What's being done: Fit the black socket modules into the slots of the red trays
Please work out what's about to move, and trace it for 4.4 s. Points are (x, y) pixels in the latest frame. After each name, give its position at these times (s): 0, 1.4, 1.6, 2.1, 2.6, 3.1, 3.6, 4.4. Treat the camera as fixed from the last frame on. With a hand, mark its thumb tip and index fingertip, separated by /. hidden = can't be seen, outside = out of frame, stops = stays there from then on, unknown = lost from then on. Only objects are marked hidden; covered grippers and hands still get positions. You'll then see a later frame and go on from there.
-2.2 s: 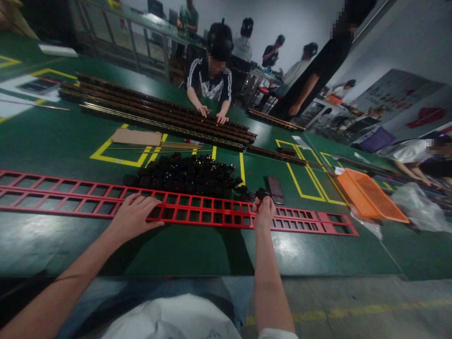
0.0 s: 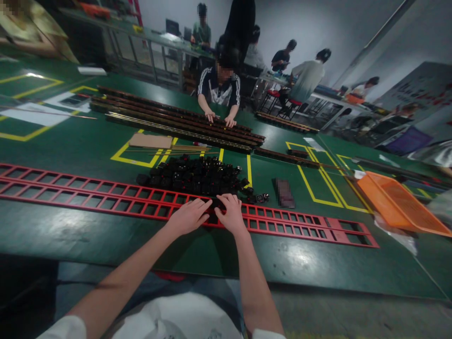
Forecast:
black socket module: hidden hidden hidden hidden hidden hidden (188, 185) (190, 198)
left hand: (208, 216)/(212, 203) (209, 215)/(213, 203) (209, 214)/(213, 203) (208, 214)/(213, 204) (186, 189)/(190, 178) (186, 190)/(189, 183) (189, 191)/(191, 181) (194, 206)/(198, 189)

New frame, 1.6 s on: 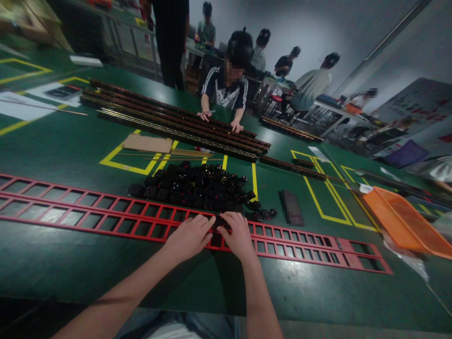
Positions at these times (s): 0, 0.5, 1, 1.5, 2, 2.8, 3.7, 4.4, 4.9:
black socket module: hidden hidden hidden hidden (188, 198) (190, 213) (209, 221) stops
left hand: (211, 233)/(216, 219) (210, 234)/(216, 221) (185, 202)/(190, 190) (186, 204)/(189, 194) (188, 204)/(191, 192) (194, 223)/(200, 203) (213, 229)/(214, 219) (212, 229)/(216, 218) (210, 226)/(215, 211)

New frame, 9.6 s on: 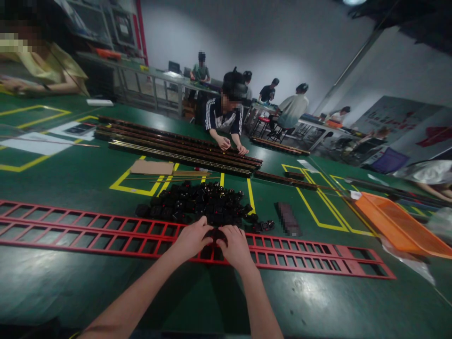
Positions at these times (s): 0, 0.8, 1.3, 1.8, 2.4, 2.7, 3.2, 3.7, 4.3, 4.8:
black socket module: hidden hidden (178, 216) (179, 221) (189, 227) (189, 231) (194, 234) stops
left hand: (209, 237)/(212, 231) (175, 216)/(182, 209) (179, 217)/(181, 210) (181, 221)/(184, 216) (187, 237)/(193, 214) (192, 240)/(197, 224) (197, 239)/(196, 228) (198, 238)/(198, 230) (204, 244)/(200, 230) (198, 239)/(203, 225)

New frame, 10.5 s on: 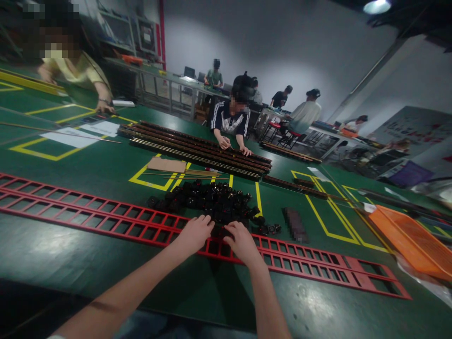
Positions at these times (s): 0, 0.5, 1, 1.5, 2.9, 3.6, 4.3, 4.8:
black socket module: hidden (227, 233) (215, 230) stops
black socket module: hidden hidden hidden (188, 205) (189, 223) (187, 231) (188, 224) (195, 225)
left hand: (208, 234)/(213, 225) (205, 233)/(213, 225) (184, 213)/(190, 210) (187, 209)/(191, 205) (189, 228)/(195, 211) (194, 234)/(195, 227) (190, 226)/(193, 214) (189, 229)/(199, 211)
right hand: (227, 237)/(223, 228) (226, 238)/(223, 228) (211, 234)/(211, 224) stops

